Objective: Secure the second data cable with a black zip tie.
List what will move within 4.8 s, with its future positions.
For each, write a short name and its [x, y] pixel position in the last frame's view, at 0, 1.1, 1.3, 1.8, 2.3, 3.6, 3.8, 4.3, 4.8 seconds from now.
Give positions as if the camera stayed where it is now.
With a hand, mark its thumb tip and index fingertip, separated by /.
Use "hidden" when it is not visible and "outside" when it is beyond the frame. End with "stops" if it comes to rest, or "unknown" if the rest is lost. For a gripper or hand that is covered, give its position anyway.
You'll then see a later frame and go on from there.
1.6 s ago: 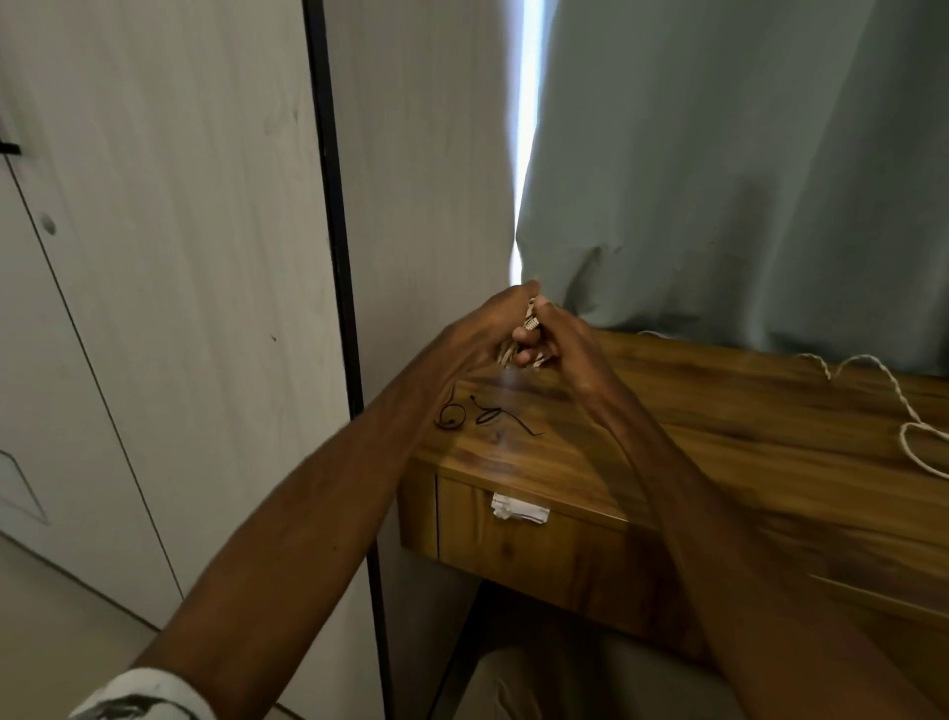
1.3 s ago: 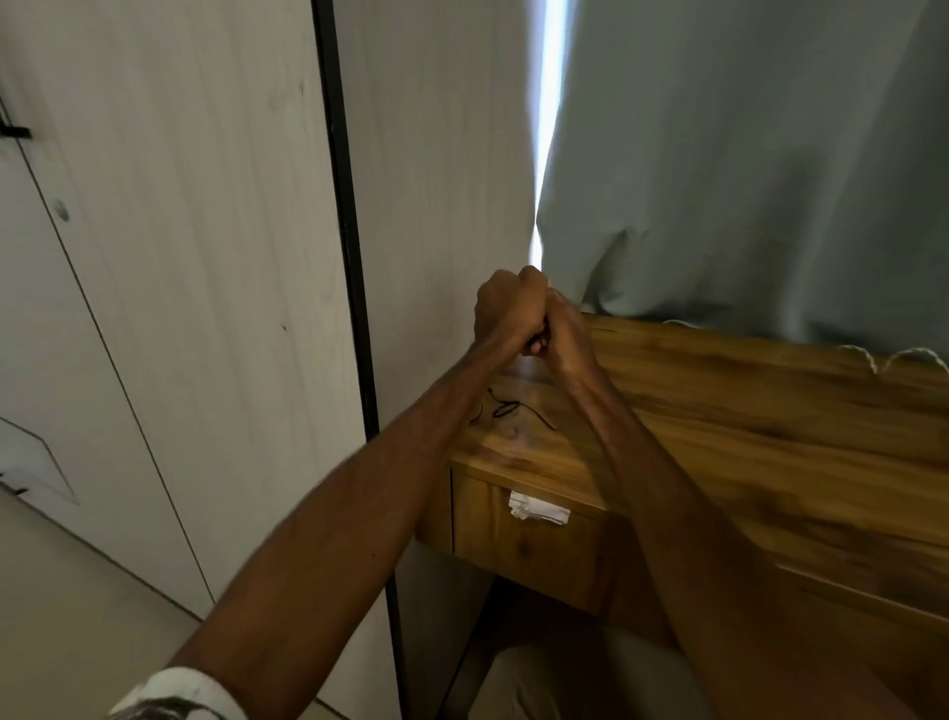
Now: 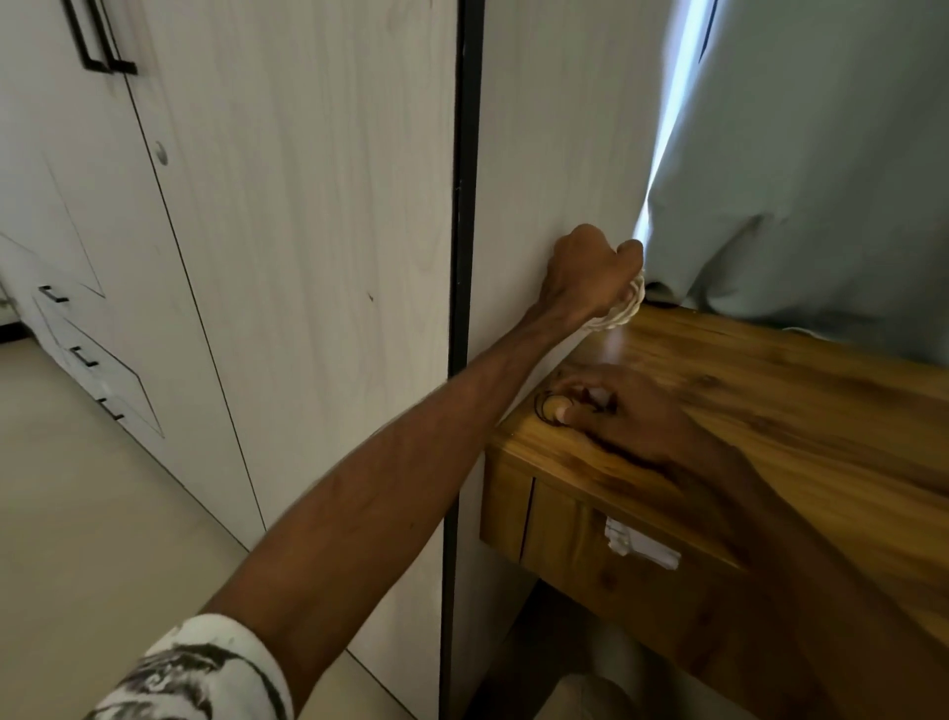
coiled white braided data cable: [623, 304] [660, 345] [670, 330] [667, 324] [688, 336] [684, 329] [686, 330] [701, 337] [847, 324]
black zip tie: [549, 407] [678, 379] [678, 379] [673, 366] [691, 370] [680, 368] [687, 367] [748, 358] [889, 384]
black zip tie: [596, 404] [731, 352] [747, 352] [753, 352] [759, 352] hidden hidden hidden outside
left hand: [625, 250]/[611, 286] [650, 304]/[654, 332] [656, 287]/[660, 313] [649, 285]/[661, 310] [679, 294]/[685, 322] [677, 295]/[687, 315] [680, 297]/[690, 314] [697, 300]/[708, 319] [832, 284]/[848, 309]
right hand: [561, 405]/[550, 386] [718, 348]/[727, 334] [755, 365]/[740, 336] [679, 362]/[672, 363] [719, 352]/[719, 336] [690, 376]/[685, 374] [698, 366]/[695, 373] [760, 350]/[757, 351] [884, 341]/[874, 345]

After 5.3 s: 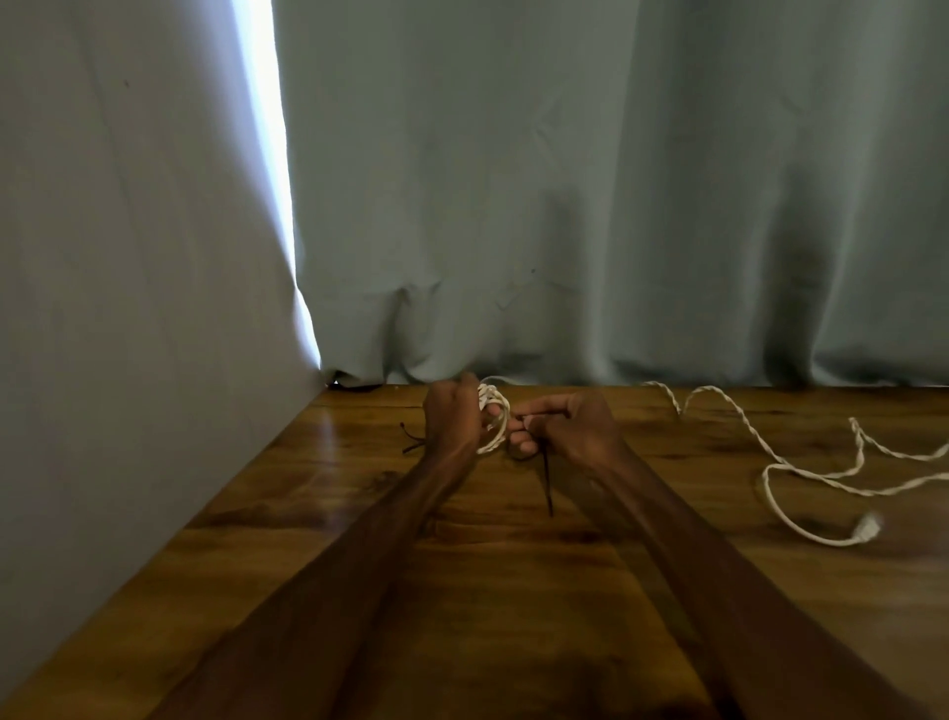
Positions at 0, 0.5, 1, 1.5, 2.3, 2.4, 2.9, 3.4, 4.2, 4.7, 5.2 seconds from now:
coiled white braided data cable: [492, 417] [495, 408] [510, 400] [508, 410] [502, 407] [495, 403] [492, 402] [484, 401] [512, 422] [545, 420] [560, 437]
black zip tie: [546, 468] [505, 450] [529, 483] [529, 430] [564, 290] [554, 269] [538, 269] [504, 398] [528, 430] [561, 429] [583, 455]
left hand: [469, 380]/[487, 403] [468, 375]/[484, 400] [478, 372]/[491, 391] [492, 373]/[498, 394] [492, 370]/[503, 378] [484, 366]/[496, 372] [475, 368]/[490, 360] [475, 364]/[470, 391] [494, 361]/[520, 389] [532, 375]/[553, 401] [564, 384]/[580, 396]
right hand: [533, 429]/[519, 423] [505, 421]/[499, 426] [516, 438]/[497, 430] [540, 420]/[539, 405] [567, 267]/[552, 297] [558, 235]/[541, 269] [544, 232]/[525, 266] [512, 391]/[505, 393] [516, 398]/[513, 426] [550, 410]/[559, 417] [567, 425]/[557, 419]

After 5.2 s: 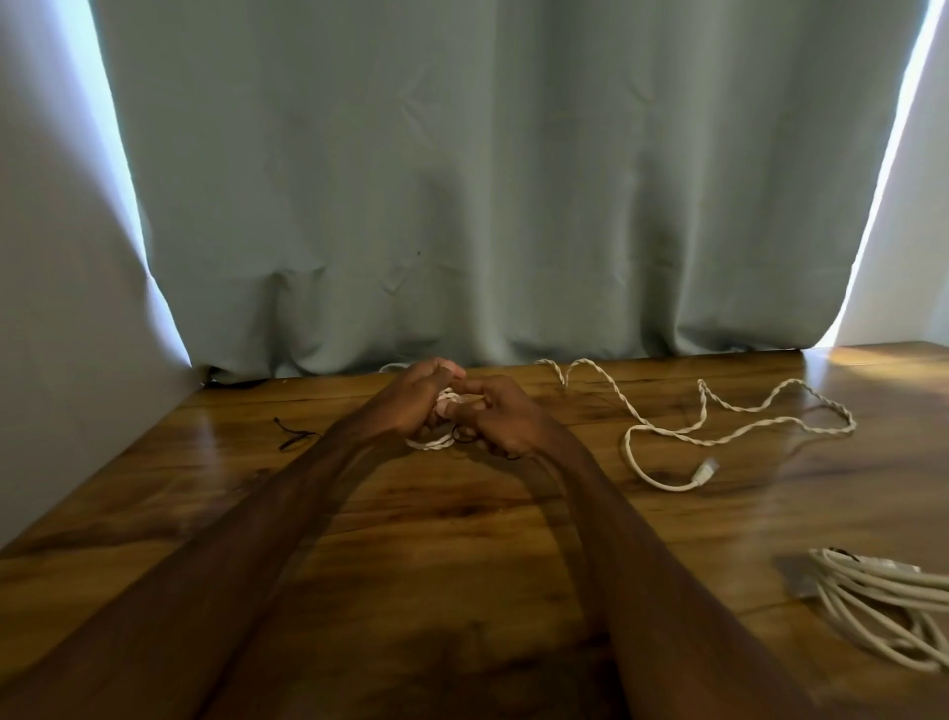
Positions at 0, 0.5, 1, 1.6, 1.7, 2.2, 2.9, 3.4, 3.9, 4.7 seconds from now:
coiled white braided data cable: [442, 417] [447, 414] [424, 426] [418, 420] [419, 421] [414, 427] [398, 411] [403, 415] [426, 421] [426, 391]
black zip tie: [461, 432] [467, 428] [448, 439] [443, 436] [443, 438] [428, 440] [405, 443] [411, 440] [419, 446] [411, 416]
left hand: [446, 365]/[463, 375] [445, 361]/[462, 376] [418, 381]/[442, 373] [425, 367]/[414, 410] [427, 369]/[414, 412] [420, 375]/[421, 420] [386, 358]/[390, 412] [392, 361]/[394, 413] [410, 368]/[414, 413] [396, 363]/[403, 386]
right hand: [443, 405]/[437, 399] [446, 398]/[443, 397] [422, 411]/[427, 419] [415, 407]/[413, 411] [416, 408]/[414, 413] [417, 406]/[420, 404] [413, 414]/[402, 405] [412, 401]/[405, 394] [445, 370]/[439, 370] [421, 425]/[406, 430]

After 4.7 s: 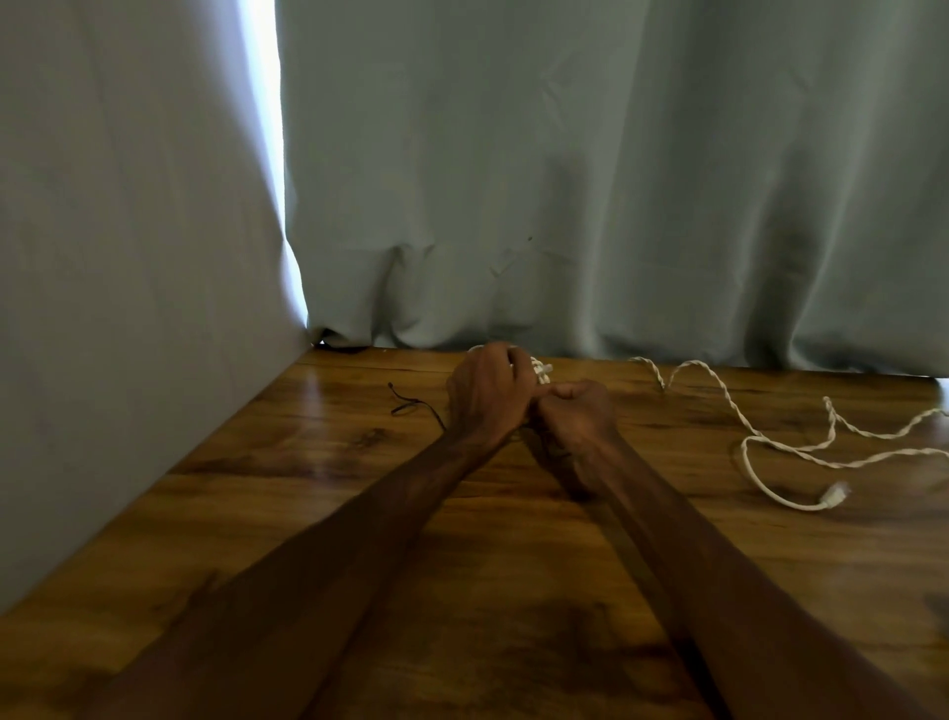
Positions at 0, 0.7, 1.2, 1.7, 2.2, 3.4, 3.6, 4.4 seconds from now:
coiled white braided data cable: [540, 374] [541, 381] [540, 385] [508, 385] [524, 411] [587, 431] [592, 431] [546, 398]
black zip tie: [522, 396] [518, 371] [511, 363] [515, 381] [534, 367] [607, 347] [610, 357] [516, 345]
left hand: [513, 343]/[515, 367] [526, 351]/[527, 377] [515, 351]/[514, 377] [489, 333]/[487, 367] [517, 362]/[509, 385] [583, 414]/[565, 389] [591, 391]/[564, 385] [526, 359]/[521, 361]
right hand: [532, 406]/[519, 409] [528, 393]/[530, 386] [519, 396]/[530, 383] [518, 400]/[524, 391] [552, 377]/[544, 357] [586, 354]/[585, 364] [593, 379]/[588, 397] [578, 332]/[582, 344]

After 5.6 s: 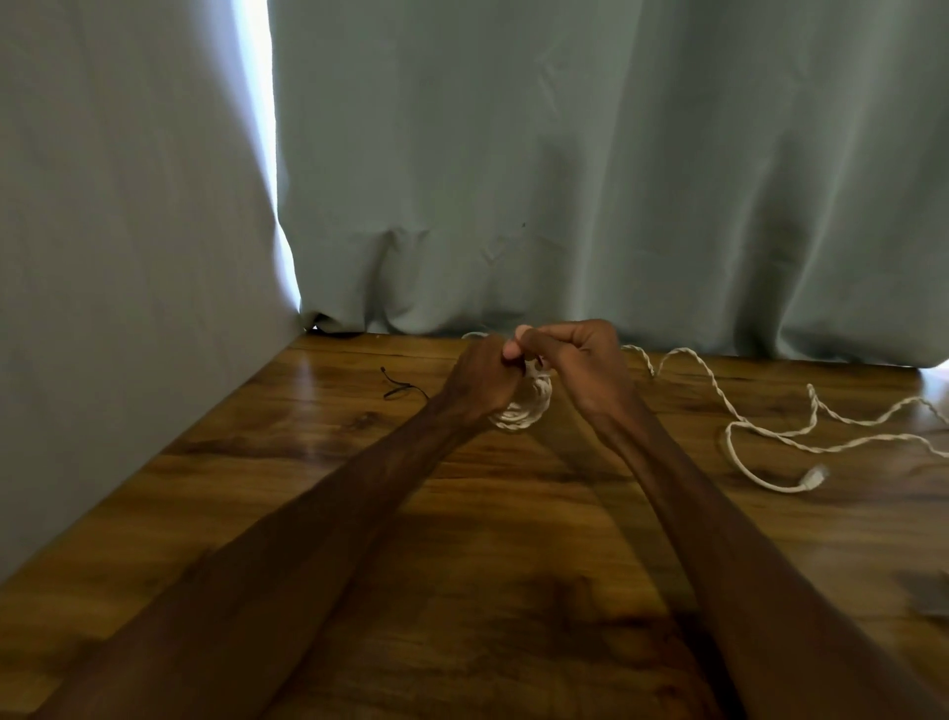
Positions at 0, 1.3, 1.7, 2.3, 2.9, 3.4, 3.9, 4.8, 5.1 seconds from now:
coiled white braided data cable: [525, 396] [553, 405] [562, 407] [565, 408] [506, 367] [503, 380] [522, 402] [544, 397] [543, 399]
black zip tie: hidden [550, 349] [562, 361] [561, 363] hidden hidden [520, 377] [544, 371] [548, 372]
left hand: [518, 360]/[517, 381] [535, 356]/[531, 362] [562, 342]/[551, 381] [563, 344]/[554, 356] [482, 312]/[483, 347] [477, 316]/[478, 348] [508, 353]/[509, 382] [550, 339]/[541, 390] [542, 353]/[544, 369]
right hand: [525, 332]/[511, 348] [561, 351]/[562, 345] [567, 366]/[567, 357] [575, 394]/[564, 390] [506, 369]/[497, 400] [514, 362]/[504, 373] [526, 351]/[523, 356] [548, 348]/[553, 351] [553, 351]/[557, 351]

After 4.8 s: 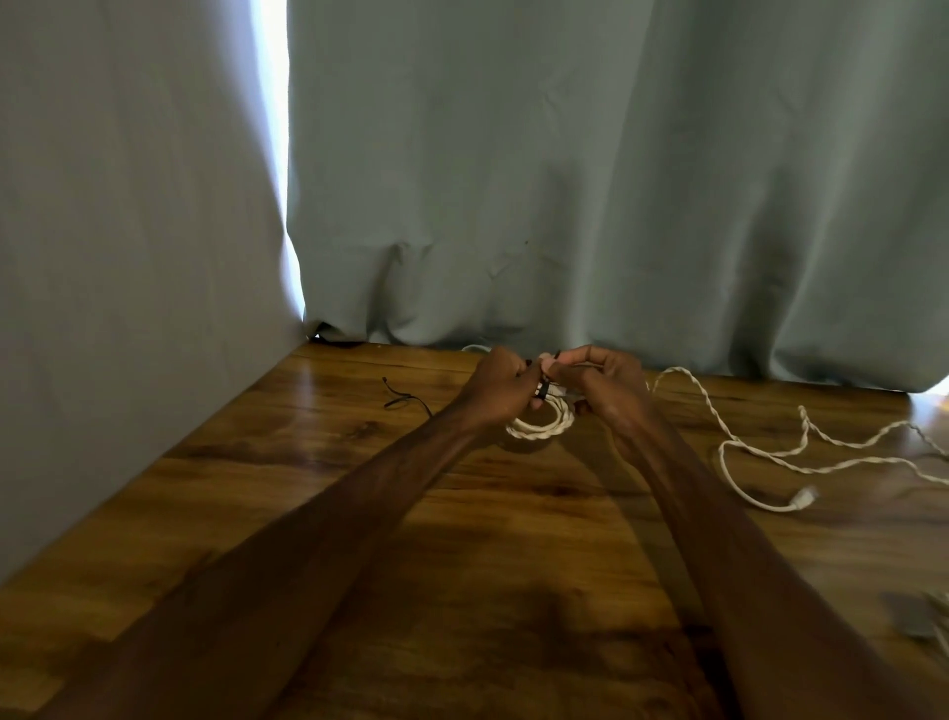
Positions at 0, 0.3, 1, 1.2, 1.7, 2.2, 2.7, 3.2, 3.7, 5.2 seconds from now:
black zip tie: [543, 386] [547, 386] [549, 370] [548, 367] [549, 368] [548, 366] [549, 368] [551, 374] [556, 383] [533, 391]
left hand: [550, 355]/[539, 404] [541, 368]/[543, 383] [538, 347]/[546, 362] [533, 345]/[537, 354] [539, 351]/[539, 362] [535, 354]/[539, 363] [536, 351]/[541, 361] [542, 360]/[546, 368] [550, 369]/[555, 379] [548, 398]/[539, 412]
right hand: [547, 363]/[552, 366] [552, 367]/[556, 366] [552, 349]/[561, 351] [552, 351]/[558, 347] [554, 353]/[558, 342] [548, 347]/[556, 347] [556, 352]/[554, 345] [558, 358]/[556, 353] [564, 374]/[556, 366] [542, 379]/[548, 378]

